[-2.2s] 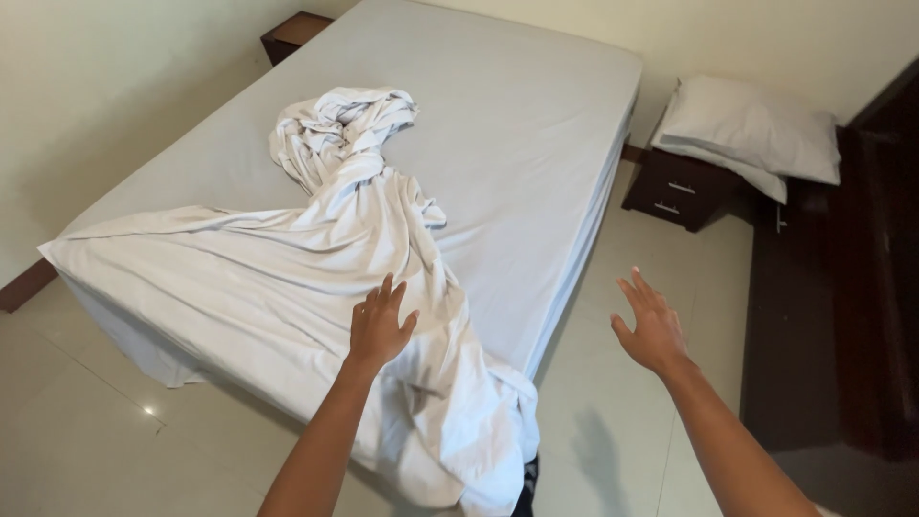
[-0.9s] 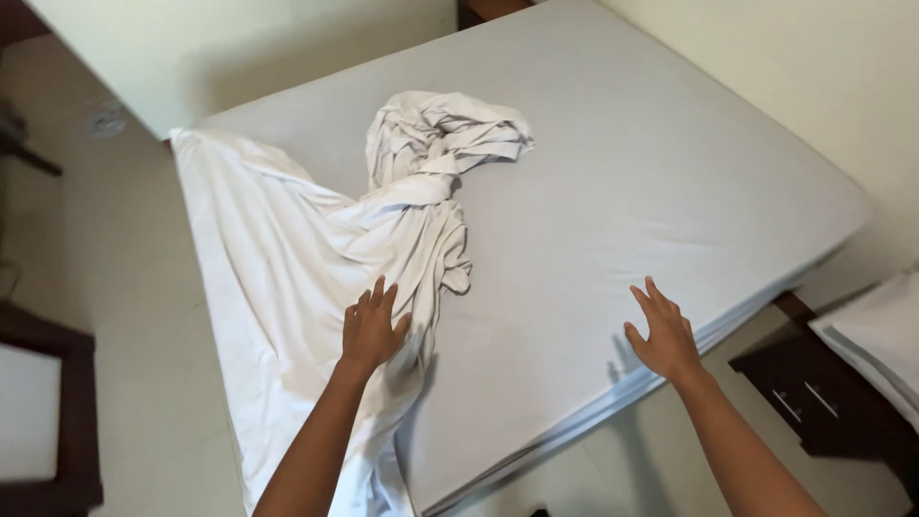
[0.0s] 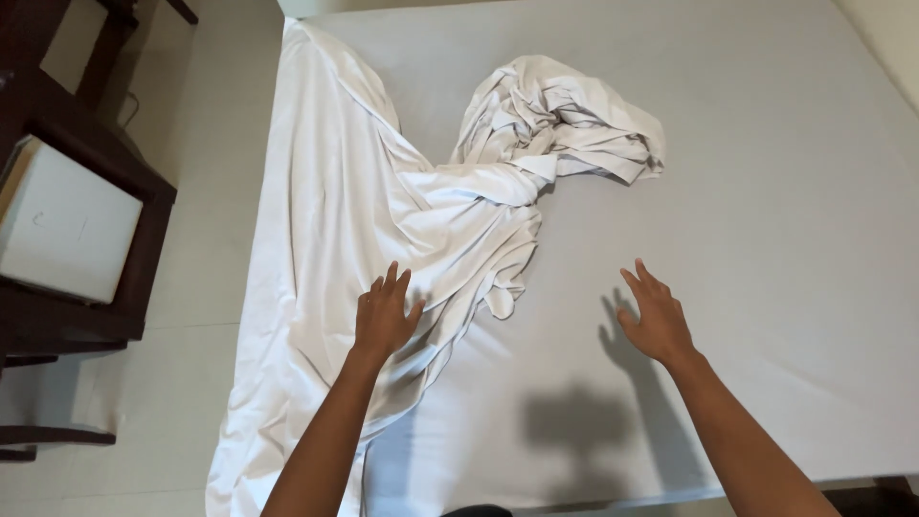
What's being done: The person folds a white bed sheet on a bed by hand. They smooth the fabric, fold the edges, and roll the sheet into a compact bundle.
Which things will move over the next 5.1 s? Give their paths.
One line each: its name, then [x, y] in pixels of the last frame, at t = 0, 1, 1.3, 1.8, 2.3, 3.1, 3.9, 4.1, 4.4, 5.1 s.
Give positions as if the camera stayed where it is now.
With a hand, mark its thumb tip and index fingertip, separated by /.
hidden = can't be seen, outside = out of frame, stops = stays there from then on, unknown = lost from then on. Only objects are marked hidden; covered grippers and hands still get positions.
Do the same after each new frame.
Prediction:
white bed sheet: [409, 230] [409, 230] [409, 230] [443, 242] [441, 246] [426, 236] [421, 227] [414, 230] stops
left hand: [420, 304]/[404, 272] [501, 262]/[481, 232] [529, 243]/[504, 203] [523, 253]/[494, 210] [506, 243]/[495, 220] [502, 259]/[504, 239] [519, 259]/[511, 221] [504, 248]/[507, 222] [476, 233]/[476, 211] [491, 231]/[476, 199]
right hand: [620, 312]/[624, 270] [549, 238]/[546, 194] [537, 232]/[523, 185] [524, 233]/[505, 189] [524, 229]/[506, 206] [531, 257]/[518, 234] [522, 259]/[510, 233] [517, 248]/[509, 224] [511, 241]/[515, 201] [484, 218]/[473, 191]

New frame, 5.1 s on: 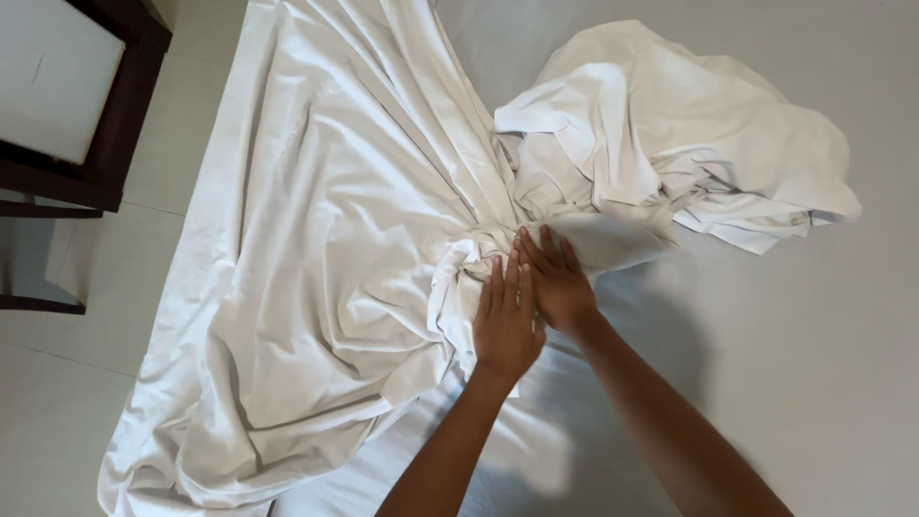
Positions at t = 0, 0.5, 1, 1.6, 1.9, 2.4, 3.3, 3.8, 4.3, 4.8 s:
white bed sheet: [431, 237] [418, 229] [418, 226] [410, 237] [398, 234] [404, 232] [390, 236] [362, 212] [363, 199] [364, 203]
left hand: [535, 316]/[522, 264] [483, 284]/[475, 242] [498, 296]/[470, 245] [540, 308]/[515, 248] [551, 314]/[543, 259] [596, 329]/[595, 278] [500, 224]/[483, 200] [533, 269]/[505, 195] [493, 237]/[493, 186] [495, 236]/[498, 200]
right hand: [528, 280]/[518, 239] [535, 314]/[536, 245] [539, 270]/[523, 239] [545, 293]/[534, 254] [578, 297]/[558, 263] [629, 319]/[613, 279] [540, 268]/[544, 222] [510, 203]/[500, 166] [527, 244]/[514, 178] [542, 220]/[524, 197]

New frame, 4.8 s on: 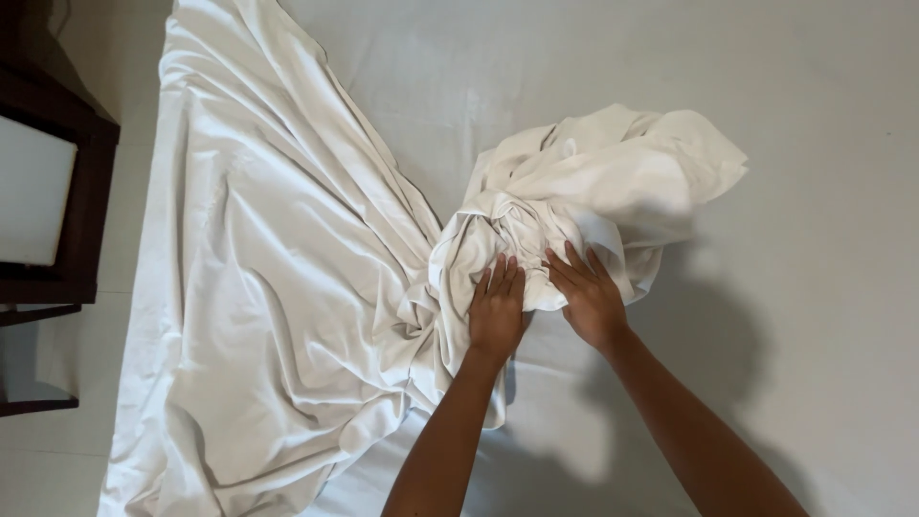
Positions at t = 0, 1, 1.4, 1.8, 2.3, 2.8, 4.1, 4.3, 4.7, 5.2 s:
white bed sheet: [381, 280] [386, 314] [364, 288] [359, 263] [336, 247] [322, 251] [315, 260] [312, 262] [318, 269] [342, 269]
left hand: [517, 306]/[519, 269] [545, 385]/[561, 346] [489, 297]/[486, 257] [483, 269]/[455, 227] [469, 292]/[450, 237] [469, 300]/[475, 251] [475, 294]/[489, 268] [483, 306]/[499, 282] [527, 351]/[547, 325] [542, 348]/[561, 317]
right hand: [567, 291]/[547, 269] [620, 386]/[602, 351] [540, 336]/[541, 291] [499, 277]/[491, 232] [488, 257]/[482, 215] [514, 314]/[504, 254] [543, 309]/[521, 270] [555, 322]/[533, 285] [614, 363]/[585, 328] [623, 360]/[634, 321]

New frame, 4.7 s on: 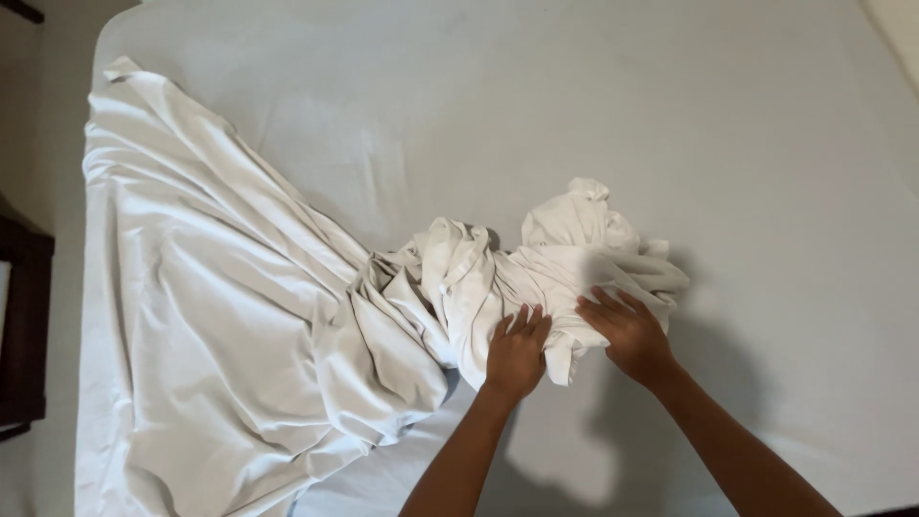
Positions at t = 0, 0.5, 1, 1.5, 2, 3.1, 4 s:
white bed sheet: [323, 323] [345, 317] [345, 306] [323, 291] [327, 295] [335, 319] [395, 388]
left hand: [534, 347]/[545, 318] [547, 340]/[555, 306] [547, 297]/[531, 260] [481, 302]/[486, 253] [494, 303]/[483, 257] [542, 345]/[542, 319] [697, 401]/[724, 358]
right hand: [615, 333]/[579, 308] [622, 327]/[619, 288] [577, 303]/[566, 245] [541, 258]/[555, 207] [529, 243]/[529, 208] [579, 325]/[559, 294] [807, 445]/[833, 374]

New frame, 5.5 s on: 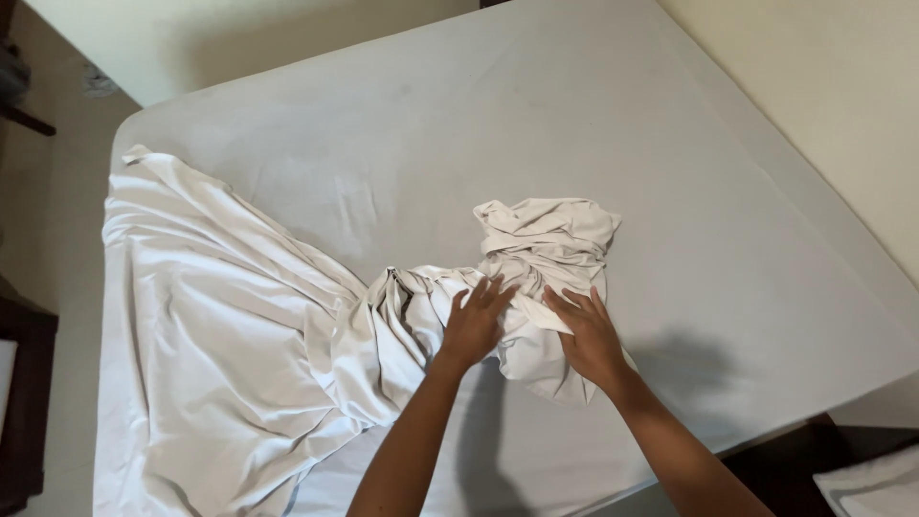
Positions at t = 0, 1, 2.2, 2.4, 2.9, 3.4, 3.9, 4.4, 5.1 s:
white bed sheet: [323, 330] [299, 321] [321, 342] [340, 356] [337, 354] [341, 313] [326, 335] [329, 332] [313, 310]
left hand: [495, 324]/[512, 287] [483, 310]/[494, 301] [519, 297]/[524, 286] [570, 307]/[574, 292] [504, 284]/[508, 281] [528, 269]/[520, 252] [540, 255]/[541, 240] [534, 257]/[515, 230] [511, 251]/[507, 228]
right hand: [564, 326]/[545, 289] [541, 338]/[558, 286] [622, 302]/[623, 268] [583, 325]/[578, 272] [609, 268]/[592, 244] [604, 228]/[585, 206] [552, 259]/[532, 229] [565, 221]/[544, 205] [531, 234]/[510, 226]

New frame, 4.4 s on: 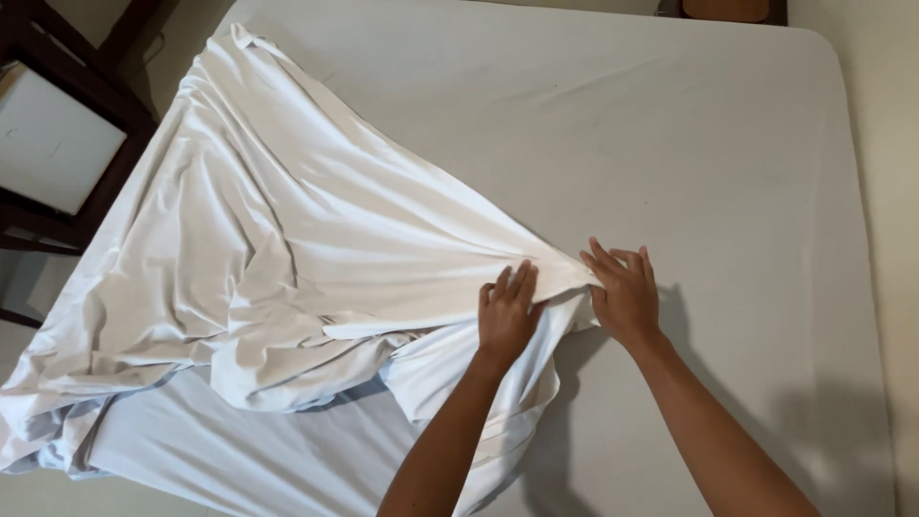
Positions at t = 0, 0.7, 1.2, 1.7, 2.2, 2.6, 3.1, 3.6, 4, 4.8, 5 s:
white bed sheet: [294, 280] [300, 249] [325, 257] [300, 263] [290, 276] [294, 262] [294, 253] [313, 280] [284, 300] [309, 295] [318, 284]
left hand: [541, 304]/[533, 267] [524, 284]/[532, 258] [484, 282]/[489, 261] [498, 278]/[501, 257] [521, 358]/[509, 315] [501, 372]/[501, 347] [524, 391]/[514, 351] [513, 392]/[523, 363] [527, 393]/[536, 361] [550, 411]/[549, 359] [586, 407]/[597, 354]
right hand: [597, 284]/[582, 254] [556, 277]/[536, 257] [590, 261]/[586, 236] [538, 259]/[526, 244] [547, 299]/[536, 266] [538, 375]/[520, 327] [536, 364]/[537, 363] [614, 361]/[615, 353] [603, 400]/[559, 365] [634, 426]/[636, 351] [609, 426]/[615, 344]

